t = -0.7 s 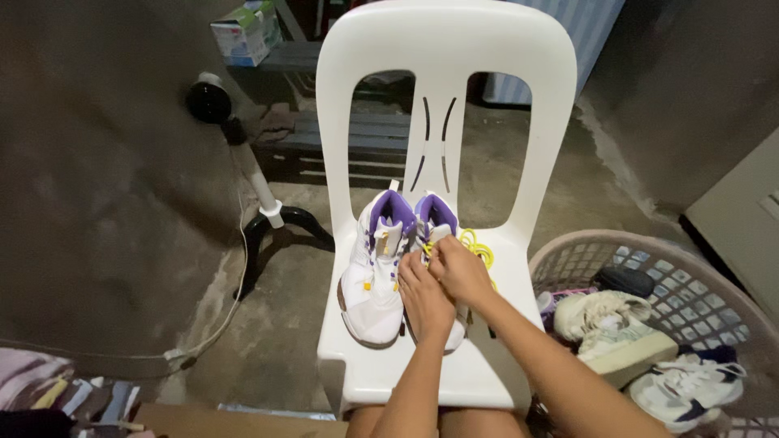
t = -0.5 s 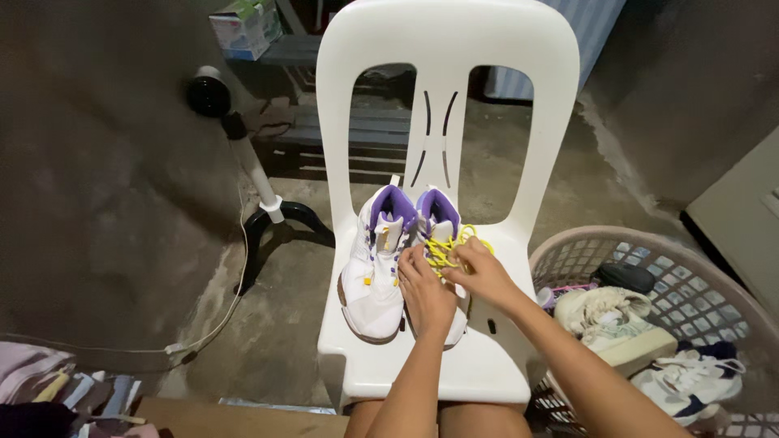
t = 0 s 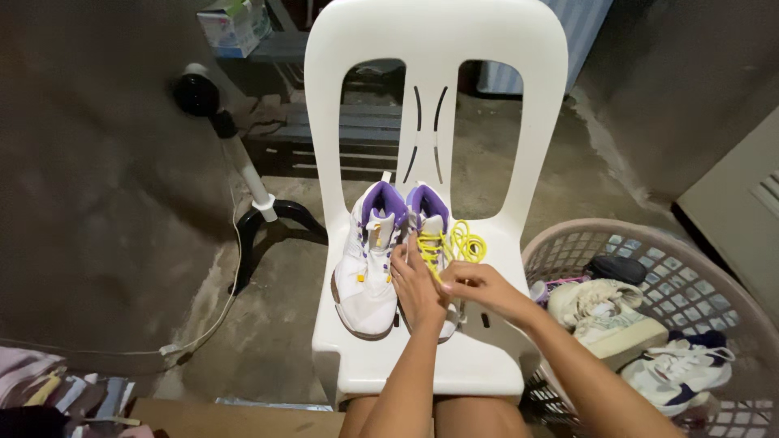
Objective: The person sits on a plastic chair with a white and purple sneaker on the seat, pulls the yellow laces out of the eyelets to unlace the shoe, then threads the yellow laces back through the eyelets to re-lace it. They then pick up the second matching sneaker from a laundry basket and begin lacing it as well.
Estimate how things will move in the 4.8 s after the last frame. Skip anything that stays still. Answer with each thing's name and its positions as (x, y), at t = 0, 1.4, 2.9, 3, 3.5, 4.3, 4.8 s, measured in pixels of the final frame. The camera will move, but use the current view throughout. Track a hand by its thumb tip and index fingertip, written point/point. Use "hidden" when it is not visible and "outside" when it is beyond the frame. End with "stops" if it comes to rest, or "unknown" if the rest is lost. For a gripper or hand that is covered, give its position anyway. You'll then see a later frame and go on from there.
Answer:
yellow shoelace: (453, 251) (438, 256) (449, 260) (430, 254) (470, 247) (423, 252) (440, 248)
left hand: (444, 273)/(411, 234) (422, 270)/(413, 252) (426, 264)/(416, 250) (424, 262)/(406, 246) (439, 269)/(410, 242) stops
right hand: (443, 288)/(445, 293) (444, 249)/(446, 236) (459, 251)/(460, 248) (440, 249)/(440, 242) (420, 243)/(425, 243) (431, 255)/(433, 257) (441, 266)/(442, 264)

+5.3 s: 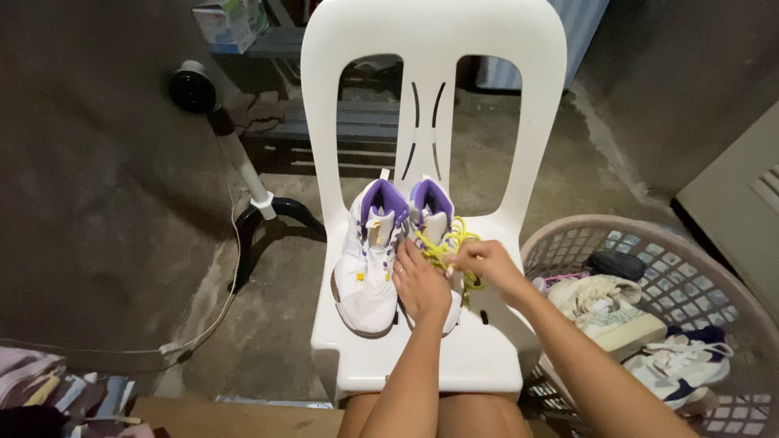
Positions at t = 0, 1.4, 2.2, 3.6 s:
yellow shoelace: (448, 247) (441, 257) (470, 245) (461, 252)
left hand: (438, 264)/(408, 238) (422, 277)/(415, 252) (421, 276)/(410, 254) (438, 254)/(436, 238)
right hand: (451, 259)/(457, 270) (456, 290)/(456, 286) (422, 244)/(428, 242) (471, 227)/(464, 231)

